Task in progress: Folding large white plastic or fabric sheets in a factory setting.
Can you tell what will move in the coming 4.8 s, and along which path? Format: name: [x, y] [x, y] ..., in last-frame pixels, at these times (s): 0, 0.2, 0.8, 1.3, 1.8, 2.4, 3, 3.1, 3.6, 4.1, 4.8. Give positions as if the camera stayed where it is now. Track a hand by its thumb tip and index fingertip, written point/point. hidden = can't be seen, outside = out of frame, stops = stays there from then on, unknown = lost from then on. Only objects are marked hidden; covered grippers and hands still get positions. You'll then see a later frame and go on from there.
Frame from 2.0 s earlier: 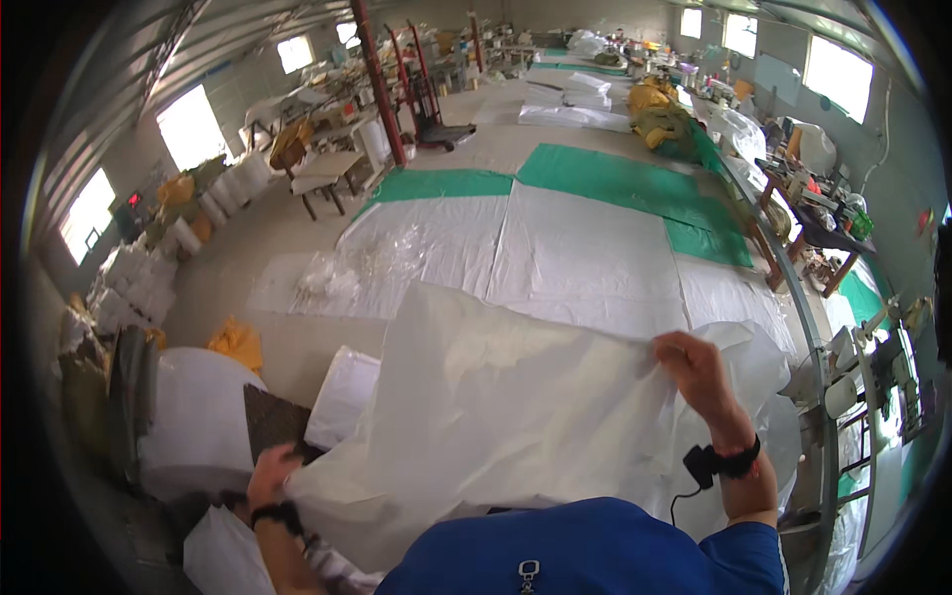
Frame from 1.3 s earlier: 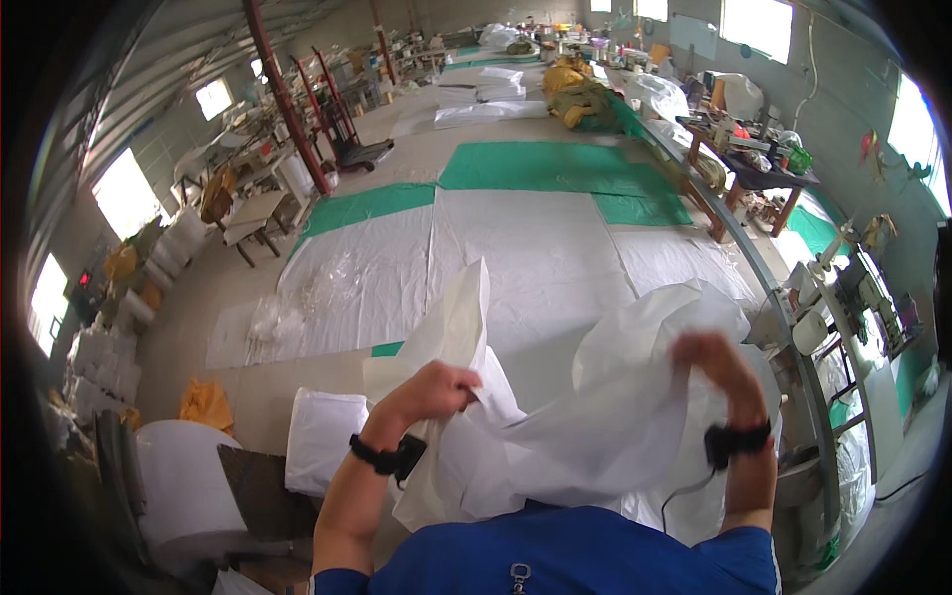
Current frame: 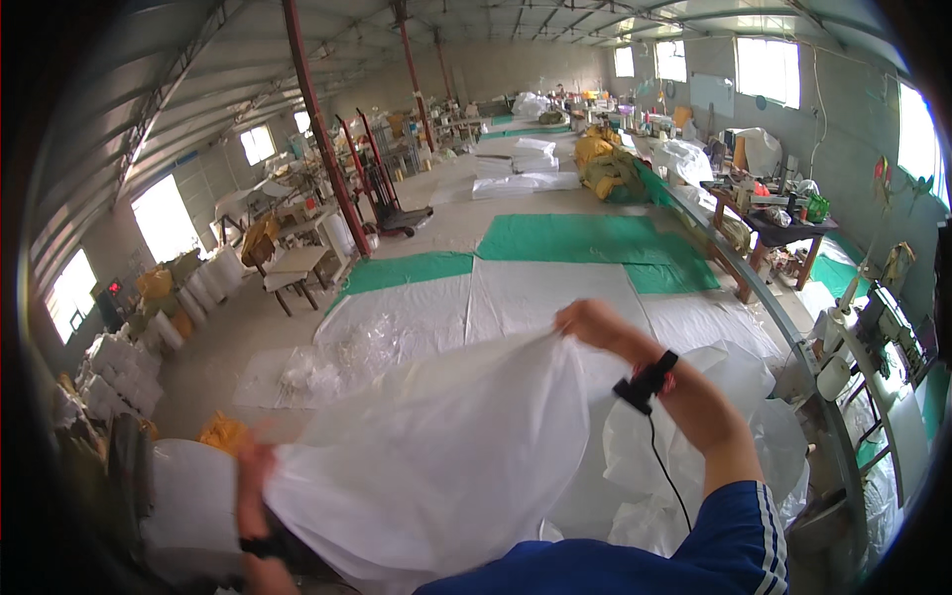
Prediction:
large white woven sheet: [439, 446] [422, 466] [486, 497] [407, 504] [450, 496] [539, 479] [468, 422] [382, 351] [393, 399] [497, 448] [476, 492]
left hand: [267, 469]/[267, 465] [115, 506]/[118, 504] [130, 460]/[146, 478] [129, 430]/[148, 451] [239, 557]/[257, 569] [443, 530]/[426, 500] [256, 402]/[251, 401] [126, 344]/[120, 341] [305, 548]/[304, 548] [403, 540]/[402, 540] [450, 556]/[435, 538]
right hand: [563, 336]/[557, 329] [607, 308]/[604, 304] [683, 382]/[676, 374] [607, 446]/[595, 445] [651, 347]/[639, 349] [709, 320]/[701, 323] [602, 273]/[606, 273] [614, 167]/[617, 171] [586, 383]/[572, 386] [619, 349]/[612, 335] [500, 540]/[491, 541]

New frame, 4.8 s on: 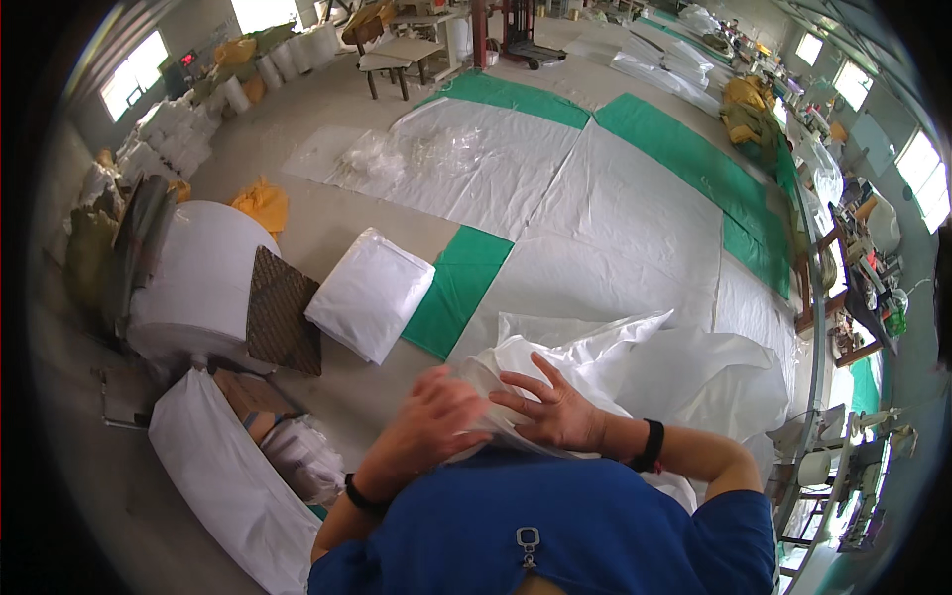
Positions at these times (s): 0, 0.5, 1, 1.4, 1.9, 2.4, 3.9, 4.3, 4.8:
large white woven sheet: [543, 372] [544, 395] [588, 405] [597, 413] [611, 445] [637, 442] [689, 529] outside outside
left hand: [476, 430]/[475, 405] [493, 425]/[491, 382] [540, 419]/[564, 396] [565, 434]/[574, 413] [560, 401]/[560, 388] [579, 373]/[581, 359] [571, 454]/[584, 465] [606, 507]/[618, 500] [612, 534]/[625, 534]
right hand: [532, 435]/[524, 430] [559, 443]/[559, 437] [597, 465]/[585, 449] [616, 475]/[609, 468] [644, 455]/[641, 427] [674, 530]/[705, 509] unknown

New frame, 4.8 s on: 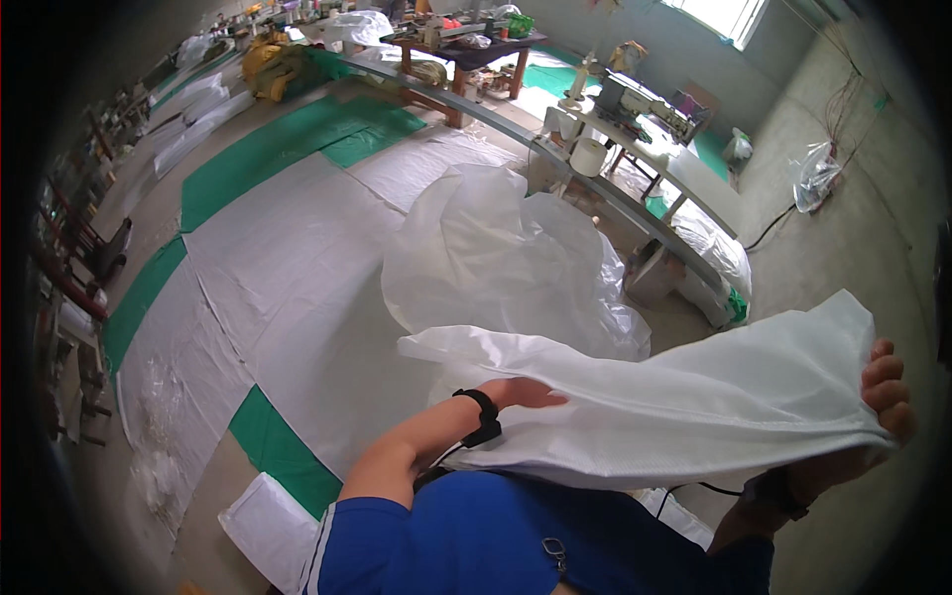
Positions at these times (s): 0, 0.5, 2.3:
large white woven sheet: [654, 402] [647, 413] [650, 378]
left hand: [550, 409]/[557, 391] [488, 367]/[488, 359] [458, 426]/[459, 414]
right hand: [888, 397]/[867, 416] [891, 378]/[881, 392] [922, 270]/[933, 261]

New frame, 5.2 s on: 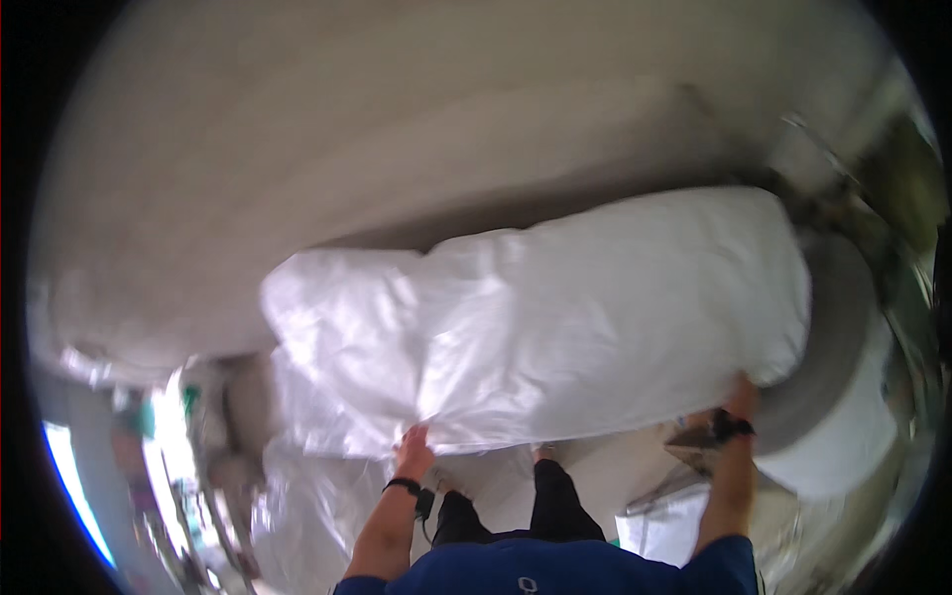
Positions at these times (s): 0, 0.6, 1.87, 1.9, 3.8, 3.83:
large white woven sheet: [543, 327] [402, 374] [309, 382] [314, 383] [245, 505] [245, 505]
large white woven sheet: [320, 513] [320, 513] [320, 513] [320, 513] outside outside
left hand: [427, 445]/[423, 428] [371, 437]/[383, 432] [351, 455]/[358, 456] [353, 455]/[360, 456] outside outside
right hand: [731, 382]/[741, 367] [716, 383]/[702, 377] [458, 324]/[450, 294] [461, 324]/[456, 293] outside outside

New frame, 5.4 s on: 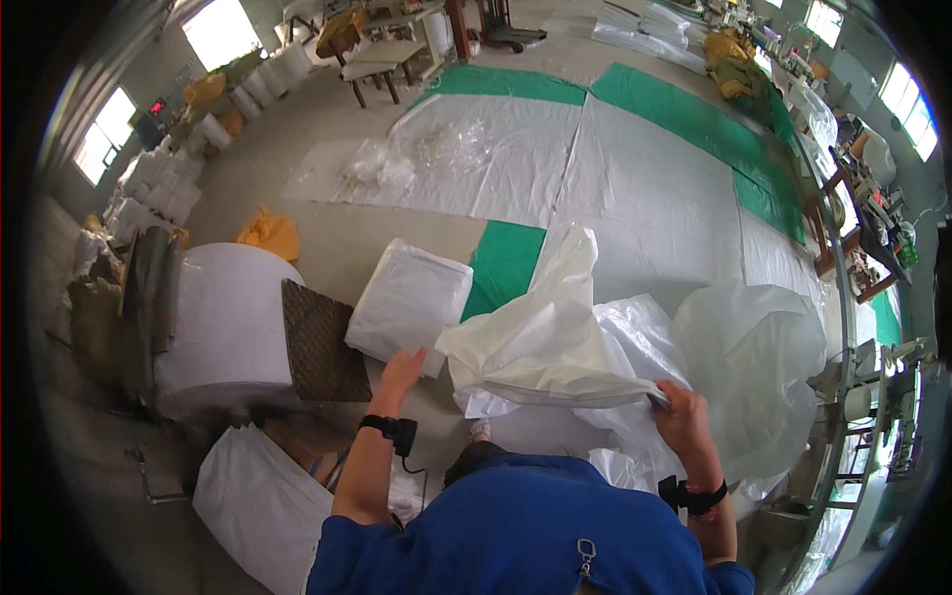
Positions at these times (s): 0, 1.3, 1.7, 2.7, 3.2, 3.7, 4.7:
large white woven sheet: [550, 350] [421, 388] [435, 392] [568, 284] [793, 393] [797, 187] [545, 376]
left hand: [431, 353]/[415, 359] [175, 336]/[159, 311] [283, 378]/[280, 370] [327, 180]/[326, 179] [561, 8]/outside [320, 54]/[325, 56] [560, 432]/[552, 427]
right hand: [659, 404]/[655, 388] [661, 296]/[656, 301] [612, 338]/[601, 342] [790, 260]/[794, 264] [840, 356]/[838, 350] [840, 147]/[836, 157] [656, 309]/[676, 281]

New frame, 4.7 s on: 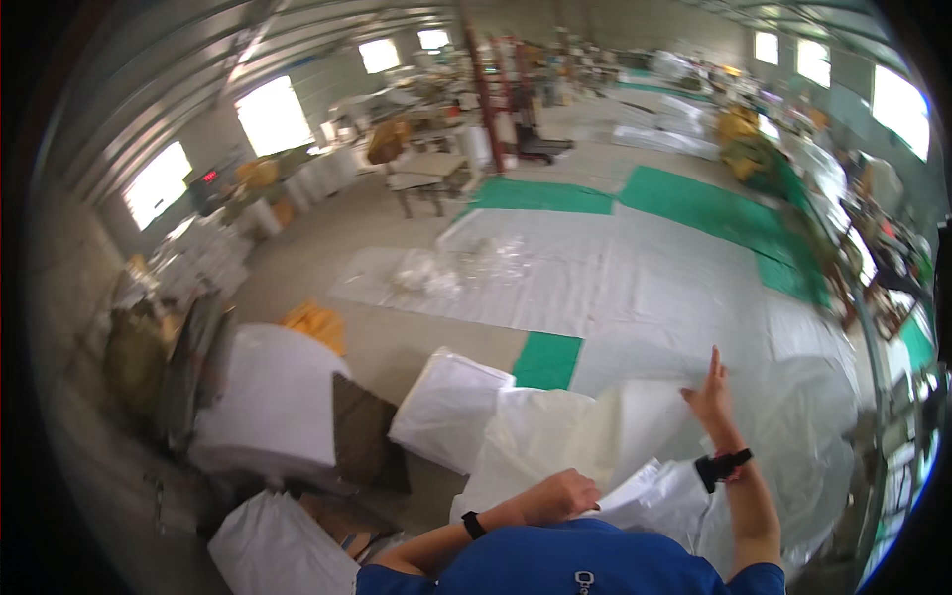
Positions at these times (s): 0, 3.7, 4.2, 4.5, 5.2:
large white woven sheet: [573, 454] [555, 447] [599, 479] [696, 491] [628, 447]
left hand: [590, 504]/[582, 500] [378, 450]/[367, 440] [629, 420]/[622, 424] [671, 516]/[654, 512] [546, 514]/[542, 504]
right hand: [673, 389]/[690, 361] [730, 386]/[728, 410] [735, 567]/[727, 547] [848, 443]/[853, 437] [674, 349]/[668, 348]

